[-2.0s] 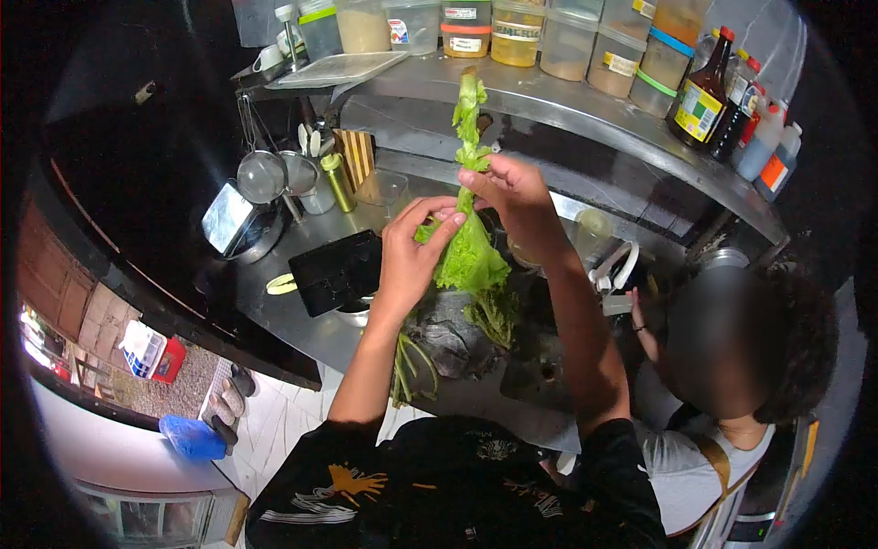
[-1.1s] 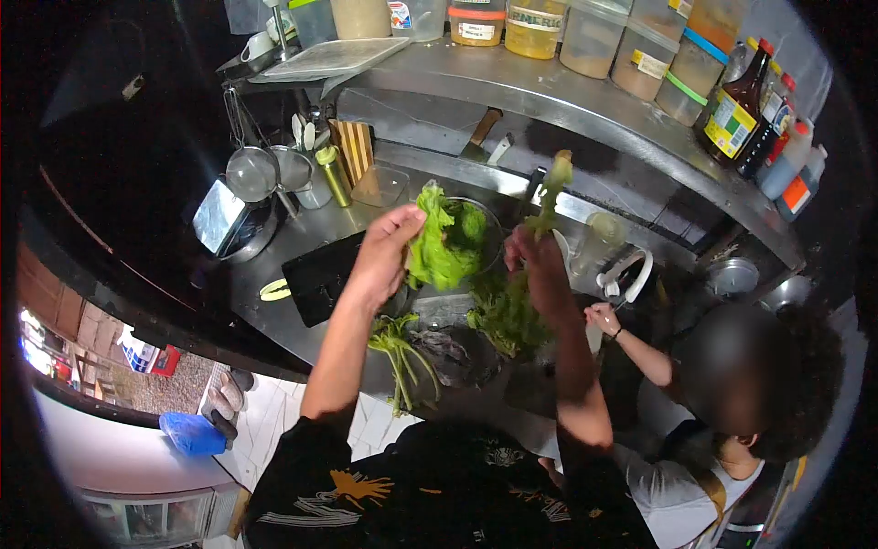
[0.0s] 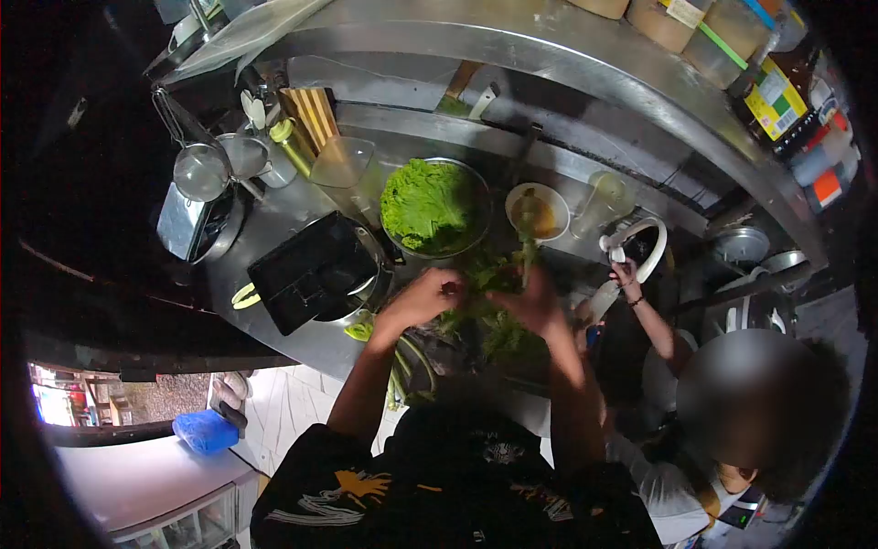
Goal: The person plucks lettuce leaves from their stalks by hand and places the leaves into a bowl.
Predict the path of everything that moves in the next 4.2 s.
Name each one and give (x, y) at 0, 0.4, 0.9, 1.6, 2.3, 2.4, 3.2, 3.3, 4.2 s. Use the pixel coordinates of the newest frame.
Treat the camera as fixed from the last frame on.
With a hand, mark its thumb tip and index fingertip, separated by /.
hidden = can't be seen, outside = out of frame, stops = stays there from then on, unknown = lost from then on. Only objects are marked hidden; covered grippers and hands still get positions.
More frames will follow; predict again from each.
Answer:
long lettuce stalk: (527, 258) (568, 257) (549, 284) (572, 305) (496, 255) (485, 241) (489, 262) stops
lettuce leaf: (469, 291) (442, 207) (433, 196) hidden hidden hidden hidden hidden hidden
left hand: (460, 299)/(465, 289) (460, 196)/(457, 187) (463, 223)/(468, 206) (458, 230)/(464, 220) (449, 238)/(465, 224) (447, 240)/(464, 225) (444, 234)/(449, 221) (451, 235)/(462, 220) (454, 234)/(465, 213)
right hand: (490, 292)/(512, 259) (538, 270)/(546, 261) (523, 293)/(530, 291) (564, 316)/(557, 315) (480, 236)/(482, 233) (474, 224)/(478, 217) (479, 254)/(484, 263) (481, 248)/(485, 258) (483, 253)/(478, 271)

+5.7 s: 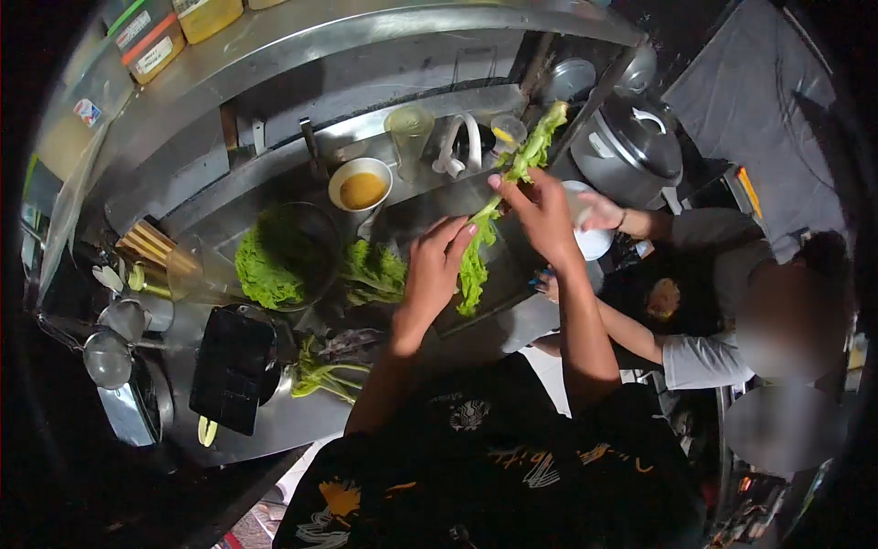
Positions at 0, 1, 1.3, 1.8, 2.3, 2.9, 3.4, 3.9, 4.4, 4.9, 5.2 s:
long lettuce stalk: (503, 192) (483, 208) (493, 196) (453, 202) (459, 240) (445, 223) (503, 157) (583, 172) (612, 171) (601, 169) (596, 164)
lettuce leaf: (477, 247) (441, 218) (438, 208) (428, 227) (299, 235) hidden hidden hidden hidden hidden hidden
lettuce leaf: hidden hidden hidden hidden hidden hidden hidden (534, 188) (554, 182) (545, 196) (551, 194)
left hand: (474, 231)/(468, 223) (426, 197)/(436, 193) (410, 231)/(413, 211) (427, 244)/(417, 218) (299, 231)/(293, 232) (362, 226)/(357, 223) (419, 214)/(420, 205) (533, 178)/(528, 166) (548, 193)/(549, 174) (541, 180)/(534, 170) (549, 194)/(542, 180)
right hand: (495, 183)/(504, 189) (450, 231)/(459, 220) (461, 213)/(471, 213) (447, 238)/(445, 212) (546, 273)/(541, 264) (544, 236)/(542, 227) (518, 153)/(510, 150) (583, 170)/(582, 166) (611, 160)/(605, 166) (591, 172)/(592, 164) (587, 164)/(595, 169)

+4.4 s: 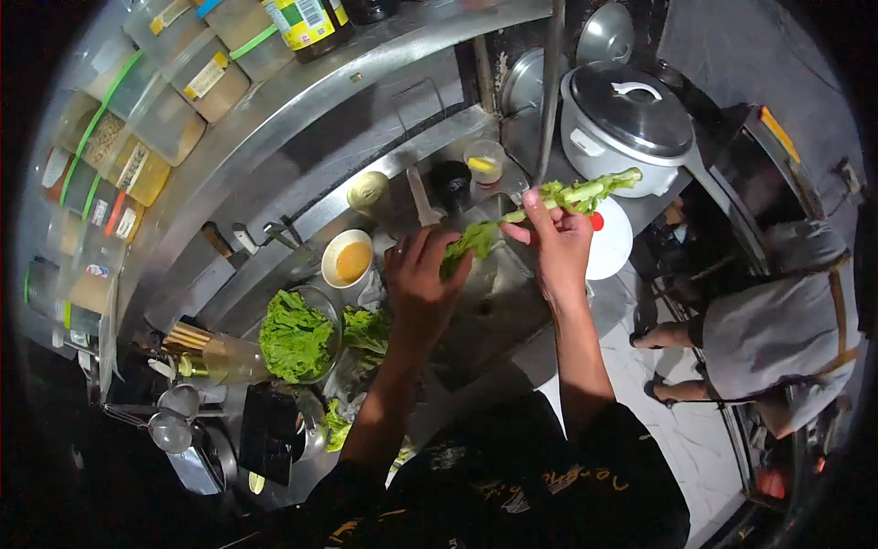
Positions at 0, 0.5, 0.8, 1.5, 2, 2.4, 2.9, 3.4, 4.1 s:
long lettuce stalk: (542, 205) (527, 207) (520, 202) (477, 216) (513, 225) (434, 267) (382, 311) (416, 271) (455, 239)
lettuce leaf: (469, 244) (463, 264) (472, 257) (480, 268) (400, 278) (373, 294) (386, 341) (298, 318) hidden
left hand: (467, 257)/(458, 238) (452, 248)/(444, 236) (469, 258)/(458, 244) (475, 273)/(474, 245) (395, 273)/(399, 258) (361, 279)/(377, 265) (383, 352)/(382, 338) (303, 311)/(298, 321) (404, 308)/(404, 295)
right hand: (531, 195)/(529, 203) (509, 220)/(510, 206) (502, 210)/(515, 213) (479, 233)/(480, 211) (502, 237)/(498, 232) (403, 299)/(406, 292) (384, 327)/(391, 319) (401, 292)/(401, 280) (457, 217)/(451, 239)

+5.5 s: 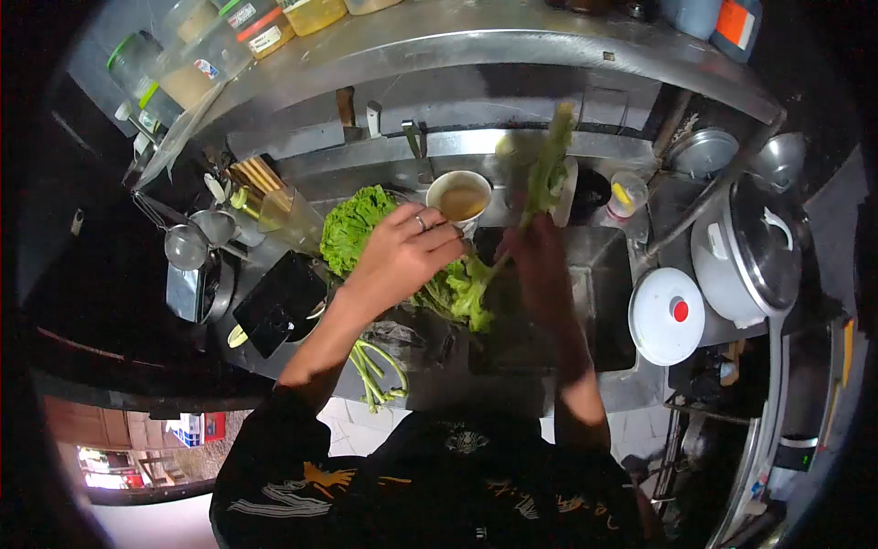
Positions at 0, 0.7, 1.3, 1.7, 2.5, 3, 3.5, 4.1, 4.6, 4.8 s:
long lettuce stalk: (528, 220) (553, 275) (541, 235) (580, 228) (558, 241) (543, 264) (541, 308) (564, 267) (539, 283) (524, 289)
lettuce leaf: (464, 274) (385, 231) hidden hidden hidden hidden hidden hidden hidden hidden
lettuce leaf: hidden hidden hidden (503, 303) (503, 271) (498, 258) (397, 223) (393, 252) hidden hidden
left hand: (449, 256)/(458, 248) (381, 221)/(382, 217) (470, 225)/(472, 219) (493, 293)/(497, 288) (494, 287)/(488, 273) (493, 264)/(480, 273) (393, 234)/(388, 234) (388, 240)/(377, 245) (451, 269)/(452, 264) (479, 292)/(479, 277)
right hand: (507, 233)/(519, 197) (547, 280)/(539, 283) (545, 234)/(533, 224) (608, 215)/(606, 197) (668, 371)/(649, 340) (530, 270)/(541, 236) (534, 302)/(533, 290) (569, 265)/(564, 257) (547, 287)/(543, 274) (520, 299)/(517, 286)

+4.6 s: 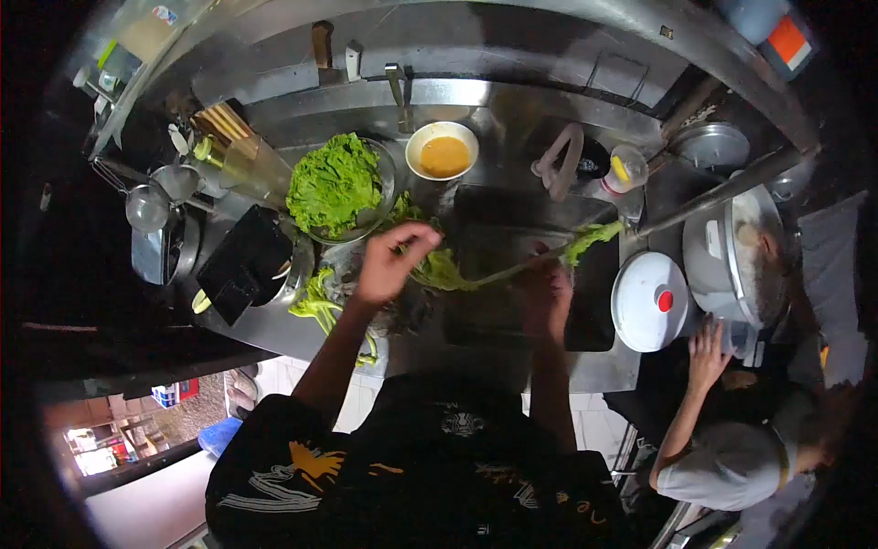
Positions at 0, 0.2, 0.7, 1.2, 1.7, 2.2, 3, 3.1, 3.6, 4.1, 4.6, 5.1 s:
long lettuce stalk: (528, 264) (512, 268) (463, 258) (325, 356) (316, 328) stops
leafy lettuce head: (409, 222) (409, 222) (409, 222) (409, 222) (416, 238) (488, 249) (558, 305) (581, 307) (545, 300) (538, 249) stops
lettuce leaf: hidden hidden hidden hidden hidden hidden hidden hidden (520, 276) (471, 235) (484, 238) (521, 261)
left hand: (431, 243)/(433, 235) (462, 272)/(462, 254) (439, 282)/(442, 260) (322, 342)/(317, 334) (365, 301)/(354, 285) (484, 286)/(489, 268) (548, 267)/(561, 228) (587, 267)/(601, 229) (516, 254)/(518, 248) (467, 218)/(484, 230) (484, 217)/(493, 228) (541, 224)/(543, 221)
right hand: (537, 271)/(534, 255) (506, 282)/(504, 266) (474, 299)/(474, 284) (444, 292)/(452, 279) (439, 268)/(452, 258) (538, 261)/(537, 256) (607, 267)/(608, 251) (648, 260)/(649, 243) (568, 271)/(569, 259) (554, 178)/(553, 184) (531, 211)/(531, 210) (551, 255)/(549, 248)

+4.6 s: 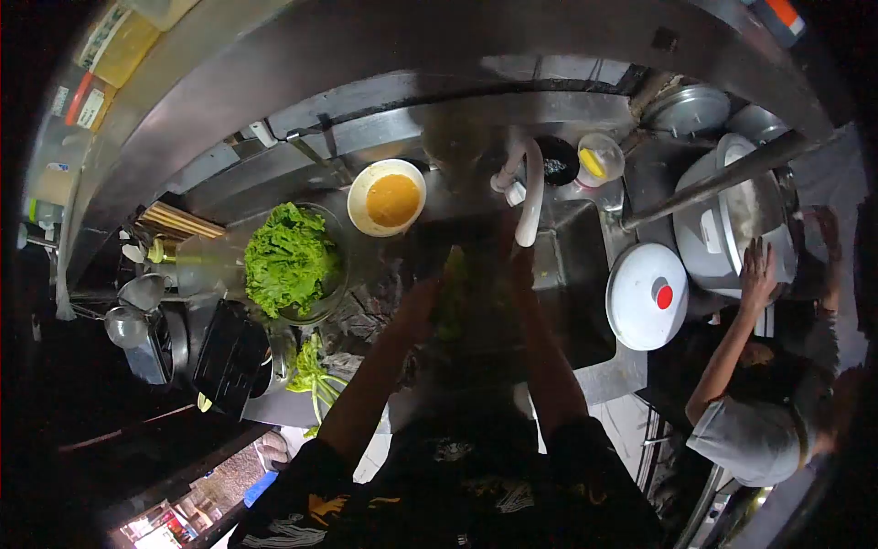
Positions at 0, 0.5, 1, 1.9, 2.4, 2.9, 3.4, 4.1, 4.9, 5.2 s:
leafy lettuce head: (514, 279) (512, 276) (509, 274) (500, 263) (526, 326) (579, 449) (535, 460) (454, 447) (420, 401) (452, 359)
lettuce leaf: (451, 292) (498, 302) hidden hidden hidden hidden hidden hidden hidden hidden
lettuce leaf: hidden hidden hidden hidden hidden hidden hidden (467, 370) (394, 358) (346, 341)
left hand: (446, 271)/(460, 277) (512, 259)/(514, 251) (485, 277)/(496, 262) (301, 249)/(307, 249) (329, 285)/(330, 280) (560, 372)/(564, 338) (540, 370)/(539, 346) (537, 343)/(529, 339) (426, 366)/(446, 349) (351, 334)/(363, 292)
right hand: (499, 238)/(500, 235) (530, 285)/(526, 277) (523, 212)/(533, 194) (512, 194)/(512, 188) (540, 289)/(544, 278) (596, 379)/(599, 366) (585, 375)/(592, 372) (544, 366)/(554, 352) (477, 363)/(486, 345) (505, 347)/(501, 331)

